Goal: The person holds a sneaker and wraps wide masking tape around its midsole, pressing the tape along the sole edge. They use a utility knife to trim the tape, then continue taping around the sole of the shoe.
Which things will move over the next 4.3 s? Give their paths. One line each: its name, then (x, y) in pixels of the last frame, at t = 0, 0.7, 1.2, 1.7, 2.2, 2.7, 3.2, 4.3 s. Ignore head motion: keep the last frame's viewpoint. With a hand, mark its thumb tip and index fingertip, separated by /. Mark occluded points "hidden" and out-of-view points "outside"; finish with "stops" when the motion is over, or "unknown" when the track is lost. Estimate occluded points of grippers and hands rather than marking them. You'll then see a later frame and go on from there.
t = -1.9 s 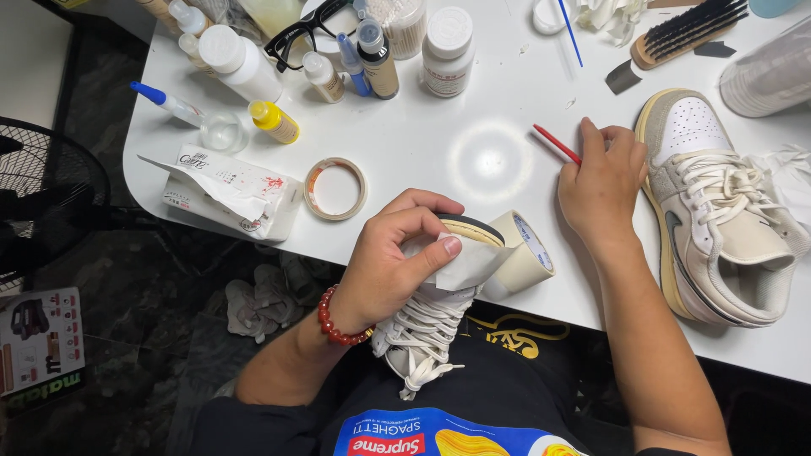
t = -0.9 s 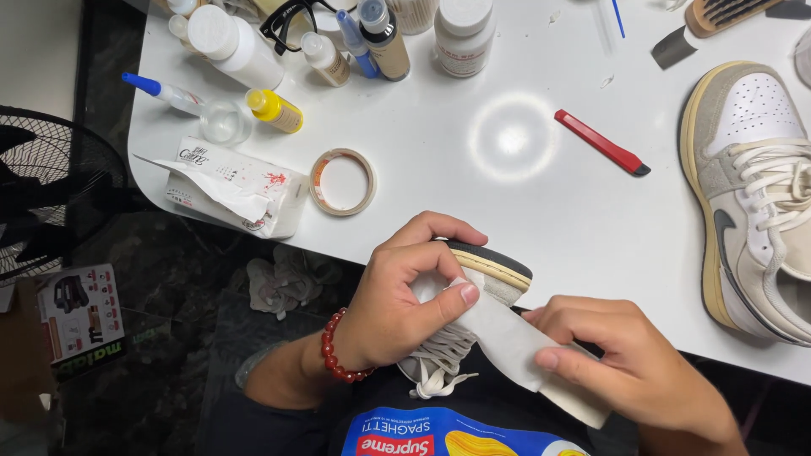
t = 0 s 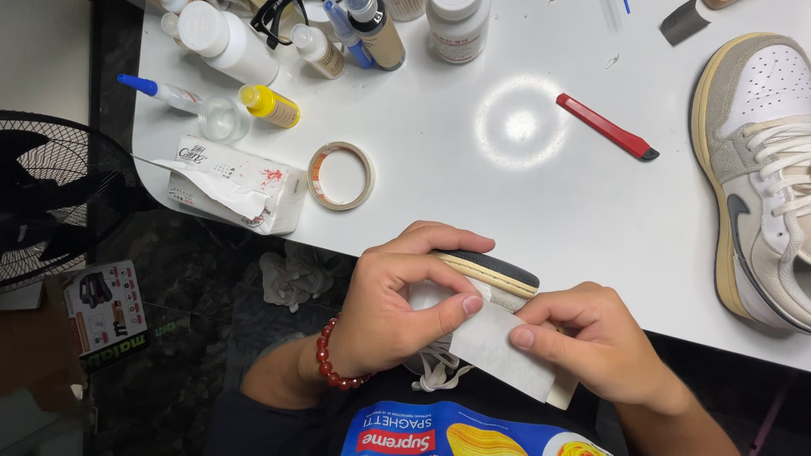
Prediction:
white and grey sneaker with taped upper: (469, 310) (478, 311) (483, 309) stops
left hand: (473, 305)/(474, 300) (481, 300)/(470, 297) (488, 297)/(470, 293) (489, 295)/(474, 290) (492, 295)/(476, 294) (493, 293)/(477, 292) (491, 288)/(478, 288) (483, 287)/(478, 272)
right hand: (520, 338)/(518, 350) (532, 330)/(533, 345) (532, 327)/(538, 347) (534, 325)/(541, 347) (537, 321)/(541, 342) (538, 320)/(544, 346) (537, 316)/(535, 337) (543, 311)/(544, 336)

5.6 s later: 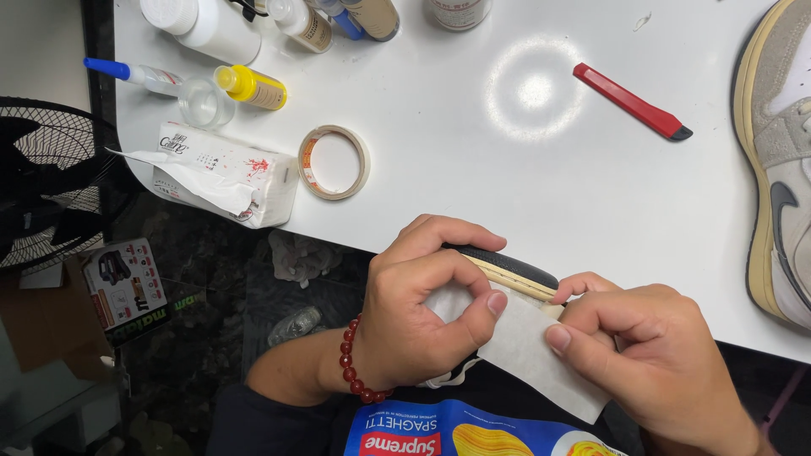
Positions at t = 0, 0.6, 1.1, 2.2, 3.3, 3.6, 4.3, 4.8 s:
white and grey sneaker with taped upper: (489, 305) (489, 302) (489, 302) (494, 302) (495, 300) (490, 299) (462, 307) (448, 313)
wide masking tape roll: hidden hidden hidden (589, 384) (586, 385) (580, 382) (560, 362) (545, 360)
left hand: (496, 300)/(481, 298) (494, 285)/(476, 289) (497, 278)/(479, 286) (495, 278)/(481, 282) (497, 277)/(482, 283) (495, 276)/(481, 280) (492, 270)/(506, 245) (484, 283)/(525, 262)
right hand: (552, 336)/(563, 363) (554, 319)/(571, 349) (556, 312)/(566, 341) (545, 307)/(550, 333) (545, 306)/(546, 329) (541, 299)/(535, 326) (526, 280)/(514, 301) (523, 285)/(511, 301)

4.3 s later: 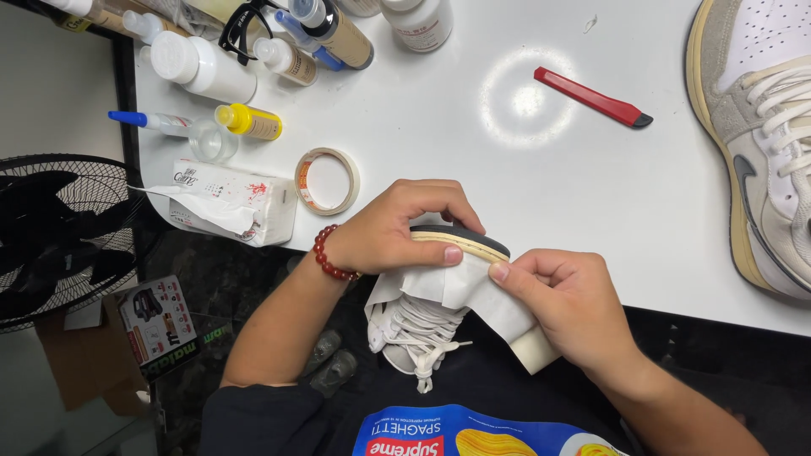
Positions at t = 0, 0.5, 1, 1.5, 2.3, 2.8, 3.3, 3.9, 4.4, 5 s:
white and grey sneaker with taped upper: (440, 298) (428, 305) (432, 316) (433, 340) (447, 380) (451, 379) (453, 367) (456, 362) (456, 356) (455, 352)
wide masking tape roll: (539, 346) (526, 346) (552, 350) (580, 359) outside (621, 448) (604, 435) (576, 385) (582, 399) (571, 403)
left hand: (458, 258)/(474, 236) (453, 270)/(494, 251) (401, 311)/(480, 245) (376, 353)/(457, 256) (394, 408)/(456, 355) (405, 404)/(458, 361) (406, 376)/(447, 348) (436, 371)/(445, 336) (433, 356)/(432, 326) (433, 350)/(428, 321)
right hand: (500, 270)/(492, 291) (499, 275)/(491, 292) (521, 274)/(512, 282) (509, 278)/(518, 291) (533, 376)/(563, 386) (518, 357)/(540, 373) (516, 345)/(531, 362) (495, 336)/(515, 341) (502, 334)/(506, 343) (493, 330)/(502, 340)

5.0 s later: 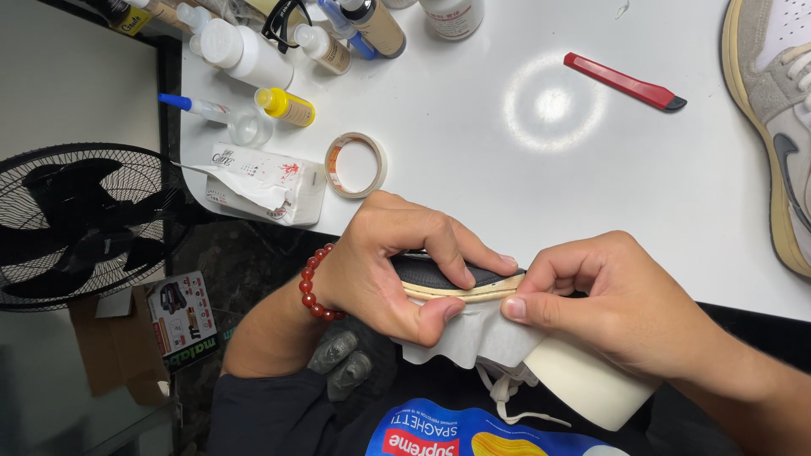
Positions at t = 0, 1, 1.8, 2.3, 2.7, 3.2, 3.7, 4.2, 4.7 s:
white and grey sneaker with taped upper: (475, 319) (468, 276) (452, 280) (453, 283) (453, 283) (455, 286) (454, 284) (456, 280) (457, 278)
wide masking tape roll: (593, 377) (566, 328) (572, 321) (568, 333) (566, 337) (571, 334) (573, 329) (565, 331) (565, 334)
left hand: (455, 308)/(451, 280) (431, 238)/(442, 195) (408, 272)/(420, 236) (449, 315)/(414, 248) (476, 326)/(443, 251) (472, 328)/(432, 252) (473, 328)/(441, 252) (485, 312)/(449, 243) (493, 321)/(448, 238)
right hand: (513, 304)/(522, 317) (504, 260)/(504, 258) (503, 260)/(504, 263) (499, 275)/(503, 283) (495, 275)/(503, 289) (506, 278)/(518, 284) (486, 266)/(505, 280) (482, 266)/(499, 281) (490, 275)/(499, 285)

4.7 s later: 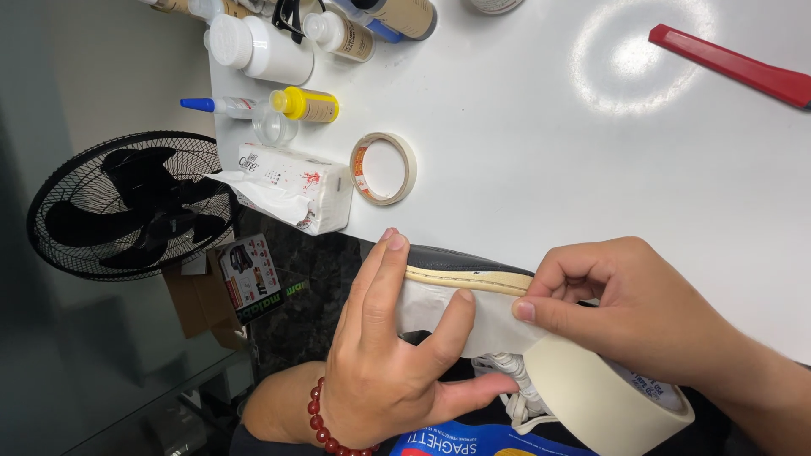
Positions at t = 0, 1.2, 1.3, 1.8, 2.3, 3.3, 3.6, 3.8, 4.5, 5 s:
wide masking tape roll: (608, 393) (616, 379) (615, 378) (596, 393) (589, 394) (587, 391) (587, 393) (587, 393) (594, 369) (583, 390)
left hand: (517, 384)/(467, 290) (523, 383)/(494, 296) (523, 382)/(491, 292) (549, 380)/(494, 288) (540, 389)/(500, 301) (533, 392)/(486, 297) (537, 385)/(498, 303) (533, 405)/(509, 312) (511, 385)/(486, 296) (511, 388)/(506, 306)
right hand: (524, 310)/(534, 319) (639, 377)/(552, 282) (655, 411)/(555, 296) (584, 405)/(547, 332) (579, 410)/(546, 320) (578, 408)/(550, 318) (581, 407)/(550, 311) (582, 405)/(551, 308) (628, 403)/(570, 312) (587, 451)/(572, 351)

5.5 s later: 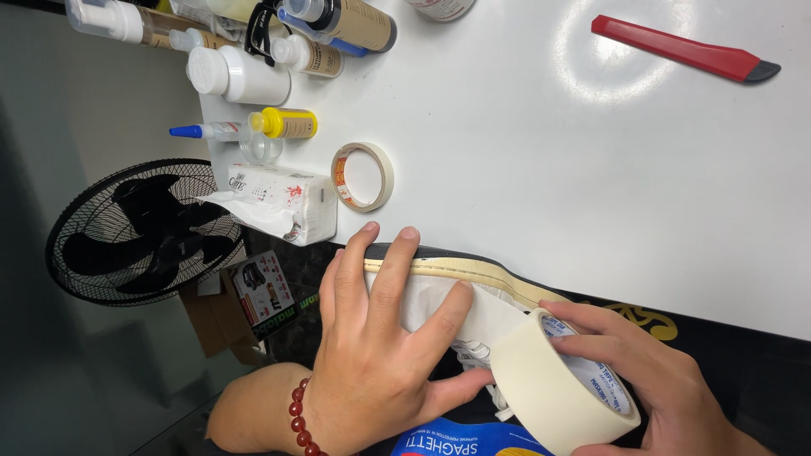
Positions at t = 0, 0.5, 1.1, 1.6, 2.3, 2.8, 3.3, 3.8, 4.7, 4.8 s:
white and grey sneaker with taped upper: (471, 317) (472, 315) (462, 294) (511, 290) (493, 257) (565, 300) (524, 290) (526, 295) (556, 330) (557, 334)
wide masking tape roll: (565, 384) (562, 382) (568, 348) (603, 380) (587, 318) (742, 406) (705, 387) (654, 412) outside outside
left hand: (491, 373)/(461, 290) (488, 376)/(471, 298) (420, 249)/(424, 227) (399, 228)/(423, 210) (438, 230)/(439, 221) (450, 250)/(465, 238) (487, 297)/(469, 241) (496, 329)/(478, 266) (502, 340)/(490, 290) (492, 329)/(489, 288)
right hand: (562, 443)/(556, 340) (562, 431)/(557, 317) (595, 413)/(536, 283) (669, 410)/(600, 274) (602, 338)/(626, 356) outside outside/(806, 409) (723, 454)/outside outside outside

